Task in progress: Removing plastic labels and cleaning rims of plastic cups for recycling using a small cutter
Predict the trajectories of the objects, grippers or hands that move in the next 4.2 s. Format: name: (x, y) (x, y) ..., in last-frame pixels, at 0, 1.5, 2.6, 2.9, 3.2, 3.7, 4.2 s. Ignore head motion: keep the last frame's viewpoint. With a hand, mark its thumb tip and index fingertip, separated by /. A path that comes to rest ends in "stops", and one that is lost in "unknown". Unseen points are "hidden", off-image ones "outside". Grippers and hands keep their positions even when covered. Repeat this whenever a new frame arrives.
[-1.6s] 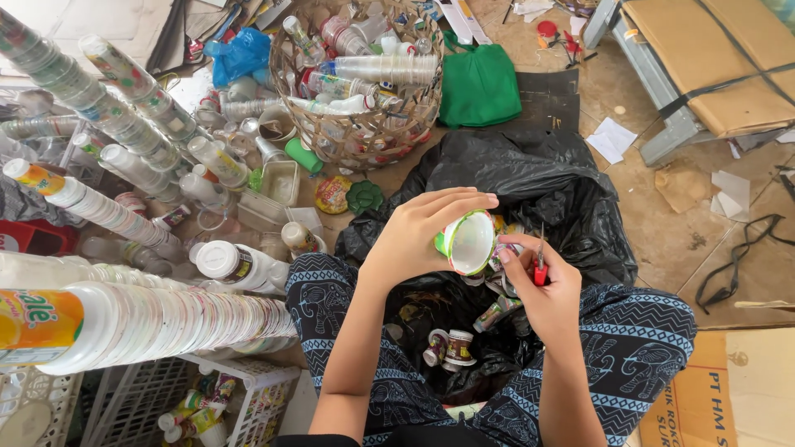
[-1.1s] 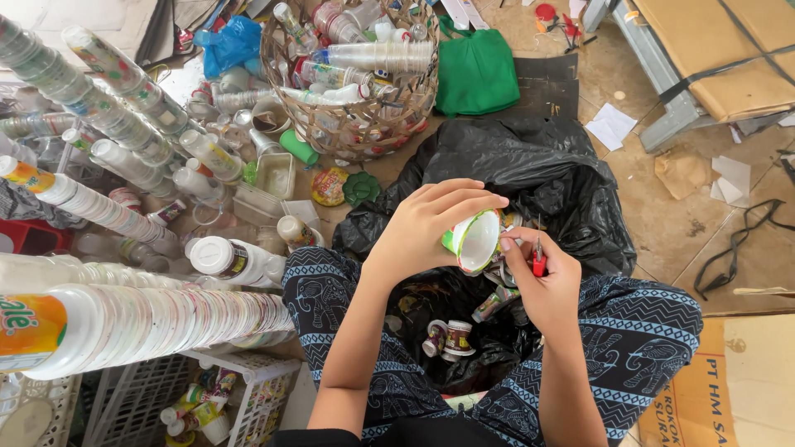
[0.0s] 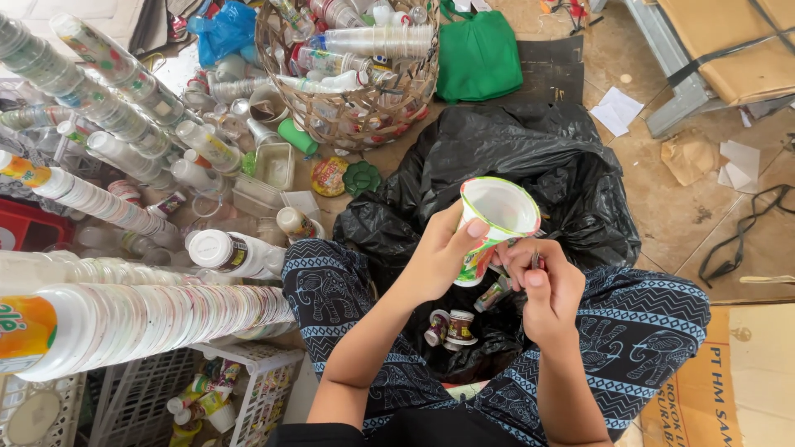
green-labelled white plastic cup: (492, 227) (520, 233) (502, 220) (485, 204) (494, 208) (495, 213) (492, 219)
small red cutter: (538, 262) (542, 279) (553, 190) (522, 228) (524, 252) (521, 257) (525, 261)
left hand: (486, 230)/(508, 230) (522, 259)/(513, 203) (495, 226)/(506, 201) (480, 217)/(478, 172) (496, 237)/(479, 163) (496, 241)/(483, 165) (484, 253)/(476, 179)
right hand: (534, 266)/(505, 254) (520, 277)/(529, 246) (550, 197)/(535, 220) (516, 234)/(512, 237) (505, 254)/(506, 232) (499, 261)/(505, 242) (504, 266)/(509, 246)

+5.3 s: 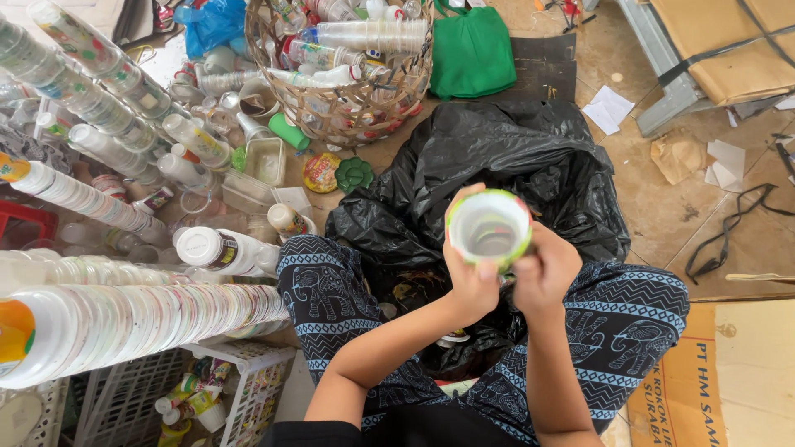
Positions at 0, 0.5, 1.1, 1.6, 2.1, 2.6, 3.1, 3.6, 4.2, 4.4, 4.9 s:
green-labelled white plastic cup: (488, 230) (511, 244) (478, 209) (485, 193) (437, 220) (476, 223) (464, 216) (465, 231) (456, 236) (410, 240) (445, 243)
small red cutter: hidden hidden (570, 247) (564, 235) (511, 251) (552, 269) (536, 248) (531, 252) (529, 255) (600, 232) (507, 276)
left hand: (505, 275)/(480, 189) (544, 287)/(501, 213) (502, 259)/(529, 223) (428, 245)/(391, 194) (448, 218)/(456, 204) (503, 226)/(481, 197) (493, 220)/(463, 186) (491, 241)/(460, 214) (482, 236)/(450, 213) (423, 234)/(412, 213) (417, 254)/(438, 200)
right hand: (522, 268)/(509, 250) (556, 261)/(546, 267) (534, 223)/(543, 211) (524, 214)/(531, 211) (485, 242)/(484, 234) (528, 220)/(536, 246) (517, 210)/(524, 207) (510, 224)/(517, 222) (510, 228)/(515, 232) (583, 202)/(581, 200) (485, 286)/(485, 261)

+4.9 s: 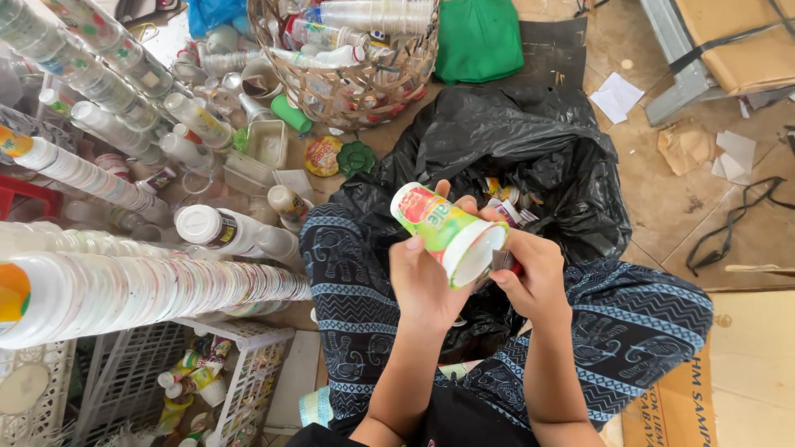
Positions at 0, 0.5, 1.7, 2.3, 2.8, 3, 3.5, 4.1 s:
green-labelled white plastic cup: (447, 231) (434, 246) (446, 244) (439, 242) (437, 242) (431, 241) (440, 239) (431, 234)
small red cutter: (509, 266) (511, 281) (514, 271) (492, 276) (485, 268) (481, 268) (481, 266) hidden
left hand: (418, 241)/(441, 187) (420, 239)/(429, 206) (434, 223)/(436, 204) (429, 225)/(427, 204) (429, 223)/(424, 205) (421, 225)/(418, 208) (428, 222)/(428, 209) (423, 218)/(422, 208)
right hand: (487, 276)/(487, 251) (485, 288)/(488, 270) (490, 280)/(505, 263) (477, 291)/(474, 266) (479, 269)/(482, 258) (475, 270)/(476, 262) (473, 271)/(483, 271) (474, 254)/(474, 274)

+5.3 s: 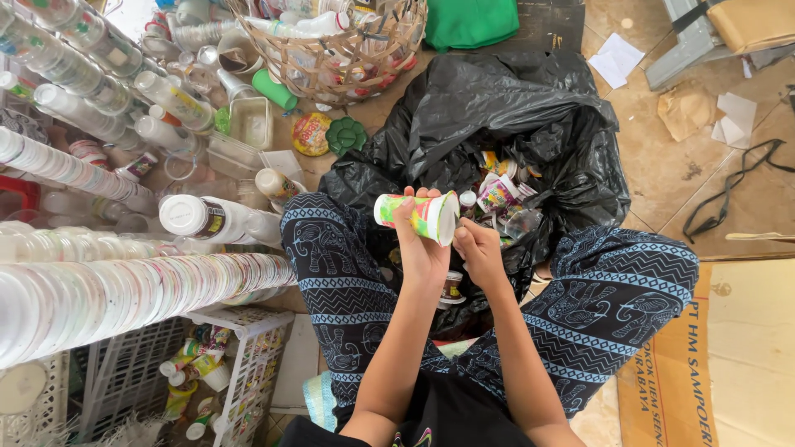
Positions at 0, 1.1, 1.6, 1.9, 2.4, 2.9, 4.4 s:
green-labelled white plastic cup: (417, 216) (422, 215) (416, 211) (413, 210) (423, 213) (416, 208) (410, 166)
small red cutter: hidden (492, 240) (497, 231) (488, 239) (475, 240) (514, 224) (467, 223)
left hand: (408, 197)/(407, 191) (410, 197)/(411, 191) (396, 192)/(407, 186) (400, 194)/(402, 185) (424, 200)/(412, 188) (392, 186)/(409, 182) (364, 159)/(396, 114)
right hand: (457, 225)/(465, 254) (462, 226)/(464, 224) (460, 220)/(468, 216) (456, 223)/(458, 212) (455, 226)/(456, 218) (484, 205)/(493, 205) (466, 228)/(447, 226)

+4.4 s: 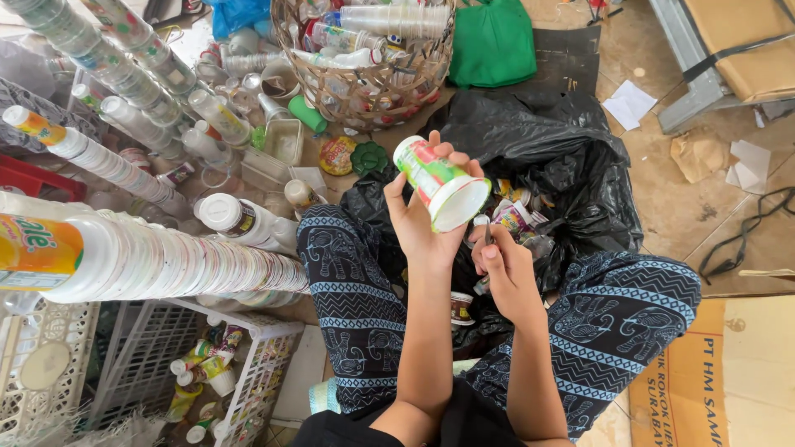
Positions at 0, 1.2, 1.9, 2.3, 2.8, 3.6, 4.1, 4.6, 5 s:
green-labelled white plastic cup: (440, 181) (432, 209) (402, 211) (395, 200) (413, 196) (422, 209) (426, 206) (420, 196) (429, 193)
small red cutter: (489, 238) (493, 253) (477, 244) (471, 232) (484, 230) (523, 213) (533, 222) (516, 233) (492, 265)
left hand: (399, 172)/(430, 135) (409, 196)/(408, 168) (372, 199)/(380, 178) (376, 194)/(362, 170) (398, 188)/(380, 166) (386, 189)/(415, 168) (399, 185)/(417, 173) (389, 193)/(410, 160) (402, 202)/(419, 158)
right hand: (489, 242)/(469, 241) (478, 249)/(487, 219) (461, 240)/(460, 215) (454, 221)/(453, 201) (467, 220)/(471, 200) (520, 225)/(522, 196) (532, 227)/(535, 193) (520, 233)/(512, 205) (478, 263)/(466, 234)

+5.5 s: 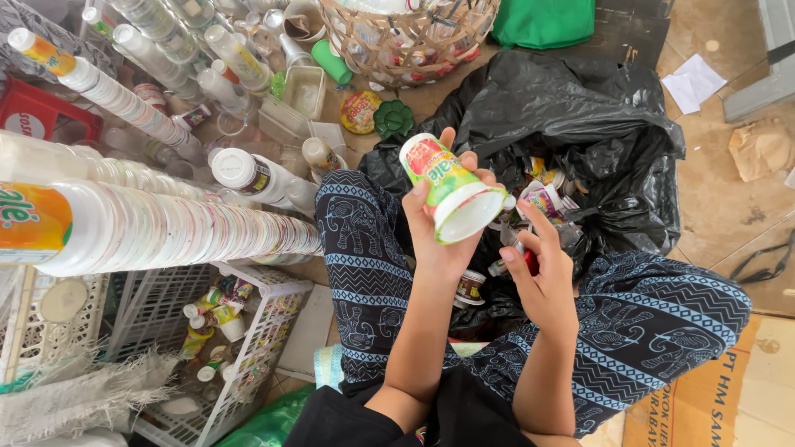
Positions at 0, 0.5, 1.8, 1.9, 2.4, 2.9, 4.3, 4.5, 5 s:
green-labelled white plastic cup: (450, 187) (473, 202) (492, 218) (491, 217) (462, 221) (439, 220) (464, 213) stops
small red cutter: (524, 253) (540, 242) (548, 250) (548, 250) (518, 258) (490, 266) (523, 268) stops
left hand: (421, 183)/(448, 133) (442, 192)/(463, 146) (485, 210)/(471, 174) (485, 210)/(470, 174) (460, 220)/(433, 170) (434, 222)/(403, 167) (476, 216)/(429, 181) (475, 212)/(435, 180) (465, 199)/(435, 173)
right hand: (507, 246)/(521, 198) (531, 238)/(545, 199) (540, 236)/(572, 201) (541, 234)/(570, 199) (521, 236)/(535, 196) (498, 238)/(499, 196) (507, 267)/(538, 222) (503, 268)/(527, 233) (498, 266)/(510, 242)

